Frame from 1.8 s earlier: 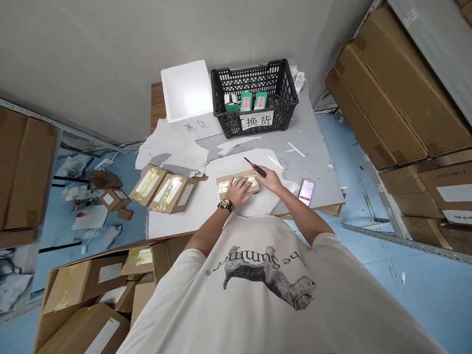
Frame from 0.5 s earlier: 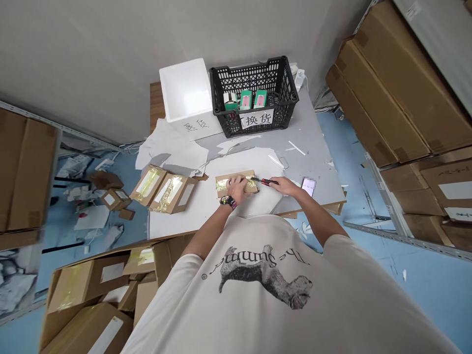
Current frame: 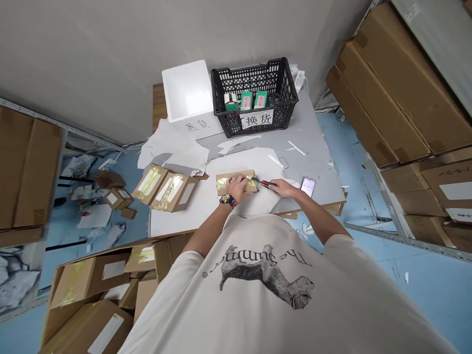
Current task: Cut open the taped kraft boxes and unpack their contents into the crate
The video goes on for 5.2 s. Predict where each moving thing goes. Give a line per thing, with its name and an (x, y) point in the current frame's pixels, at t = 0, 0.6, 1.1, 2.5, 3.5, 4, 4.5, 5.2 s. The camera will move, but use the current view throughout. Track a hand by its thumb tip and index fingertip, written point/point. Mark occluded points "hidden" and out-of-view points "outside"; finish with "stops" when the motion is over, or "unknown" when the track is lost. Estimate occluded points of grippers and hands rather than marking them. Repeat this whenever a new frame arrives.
red and black utility knife: (268, 185) (278, 180) (215, 179) (210, 194) (204, 198) (211, 195) stops
left hand: (250, 193)/(250, 183) (248, 186)/(249, 175) (222, 183)/(222, 183) (208, 198)/(214, 196) (204, 201)/(207, 194) (213, 199)/(214, 191) (214, 199)/(215, 191) (214, 195)/(217, 187)
right hand: (266, 187)/(270, 190) (277, 182)/(277, 185) (234, 194)/(229, 191) (232, 189)/(231, 184) (232, 182)/(229, 173) stops

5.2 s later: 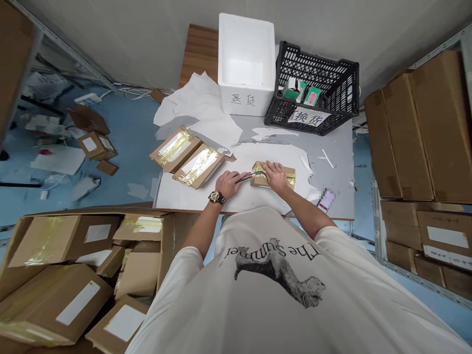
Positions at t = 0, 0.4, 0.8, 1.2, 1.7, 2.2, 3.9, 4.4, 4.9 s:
small taped kraft box: (273, 176) (273, 176) (273, 176) (274, 175) (273, 176) (272, 177) (274, 166) (268, 174) (269, 171)
red and black utility knife: (242, 178) (241, 178) (242, 179) (246, 180) (246, 182) (233, 170) (229, 183) stops
left hand: (243, 182)/(246, 174) (241, 183)/(243, 175) (241, 183)/(243, 175) (245, 184)/(247, 176) (246, 188)/(246, 179) (235, 176)/(236, 167) (256, 178)/(255, 166) (261, 175)/(252, 173) (262, 183)/(251, 169)
right hand: (264, 172)/(260, 164) (264, 172)/(260, 164) (264, 172)/(260, 165) (265, 169)/(261, 163) (264, 172)/(261, 164) (265, 172)/(261, 167) (292, 178)/(288, 170) (283, 180)/(282, 176) (283, 185)/(286, 178)

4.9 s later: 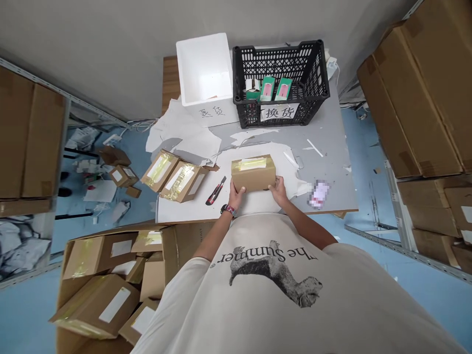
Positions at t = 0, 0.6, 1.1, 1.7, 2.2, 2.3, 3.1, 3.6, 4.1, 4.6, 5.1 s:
red and black utility knife: (215, 192) (217, 189) (231, 172) (259, 178) (247, 180) (246, 179) (250, 180) (245, 181) (261, 181) (281, 180) (288, 181)
left hand: (245, 186)/(235, 174) (219, 199)/(215, 192) (232, 182)/(236, 180) (244, 188)/(238, 169) stops
right hand: (269, 185)/(272, 177) (282, 184)/(279, 182) (263, 177)/(261, 172) (264, 182)/(258, 174) (253, 183)/(248, 179) (253, 182)/(248, 179) (258, 181)/(253, 178) (253, 182)/(251, 180) (267, 182)/(265, 180) (291, 181)/(287, 179) (299, 184)/(292, 181)

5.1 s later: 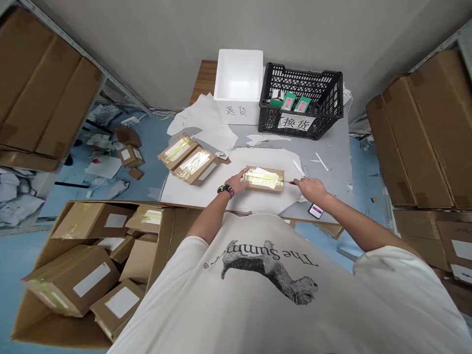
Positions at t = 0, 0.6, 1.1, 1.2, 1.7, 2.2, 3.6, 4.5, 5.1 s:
red and black utility knife: (295, 182) (298, 187) (292, 180) (288, 176) (284, 179) (289, 190) (286, 186) (286, 182) (288, 187)
left hand: (250, 184)/(247, 167) (249, 185)/(247, 168) (264, 180)/(270, 168) (266, 180)/(271, 168) (266, 178)/(270, 168) (266, 175)/(269, 169) (271, 175)/(274, 170) (271, 171)/(274, 168) (271, 177)/(274, 170)
right hand: (304, 188)/(298, 185) (309, 195)/(301, 187) (289, 184)/(292, 176) (284, 181)/(288, 173) (283, 182)/(285, 174) (290, 194)/(289, 186) (287, 192)/(288, 184) (288, 187)/(288, 179) (289, 190)/(290, 183)

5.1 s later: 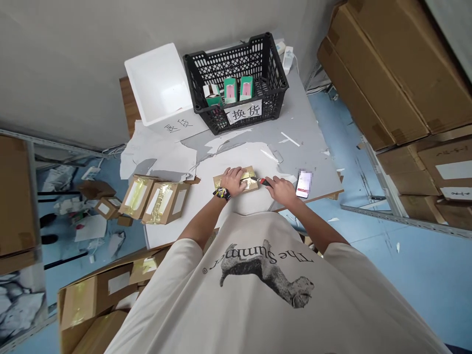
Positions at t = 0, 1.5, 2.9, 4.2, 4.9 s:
small taped kraft box: (236, 181) (237, 183) (238, 185) (238, 185) (243, 188)
red and black utility knife: (265, 183) (271, 176) (273, 184) (230, 194) (209, 199)
left hand: (246, 180)/(246, 171) (248, 177)/(250, 174) (252, 194)/(253, 185) (233, 190)/(234, 186) (212, 204)/(211, 197)
right hand: (267, 187)/(266, 178) (274, 182)/(273, 173) (272, 186)/(275, 190) (238, 202)/(229, 193) (233, 199)/(232, 189)

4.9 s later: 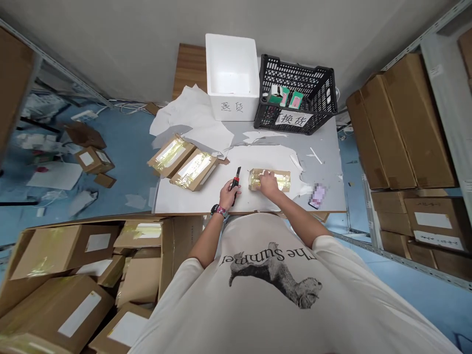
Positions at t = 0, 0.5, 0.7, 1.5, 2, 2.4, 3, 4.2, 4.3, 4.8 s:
red and black utility knife: (235, 181) (239, 185) (240, 185) (242, 182) (228, 193) (229, 186) (239, 189) (229, 186) (227, 187) (222, 190)
left hand: (239, 186)/(236, 180) (240, 187)/(243, 182) (241, 186)/(244, 181) (242, 186)/(246, 183) (230, 189)/(232, 186) (231, 190)/(232, 183) (238, 194)/(241, 186) (228, 192)/(230, 183) (224, 195)/(226, 184) (257, 183)/(264, 179)
right hand: (257, 187)/(258, 179) (259, 189)/(258, 178) (259, 188)/(257, 176) (260, 180)/(257, 177) (264, 175)/(261, 166) (259, 177)/(258, 166) (260, 178)/(255, 169) (265, 177)/(259, 171) (268, 180)/(262, 175) (272, 185)/(273, 178)

